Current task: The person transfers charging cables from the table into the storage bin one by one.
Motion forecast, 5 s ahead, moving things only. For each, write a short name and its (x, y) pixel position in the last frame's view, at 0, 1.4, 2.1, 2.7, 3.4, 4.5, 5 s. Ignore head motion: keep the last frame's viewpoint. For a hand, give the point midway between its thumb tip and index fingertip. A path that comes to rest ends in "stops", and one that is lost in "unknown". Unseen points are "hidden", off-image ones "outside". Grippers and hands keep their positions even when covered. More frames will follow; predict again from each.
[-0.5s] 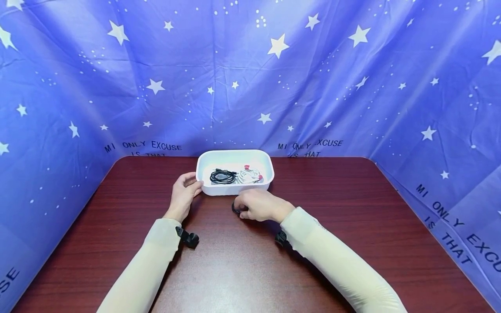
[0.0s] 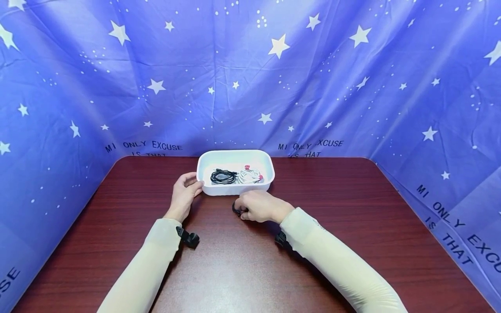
coiled black cable with red connectors: (238, 208) (235, 208) (233, 205) (232, 197) (240, 182) (245, 171) (246, 172)
right hand: (248, 217) (245, 216) (242, 213) (241, 205) (245, 189) (252, 175) (256, 177)

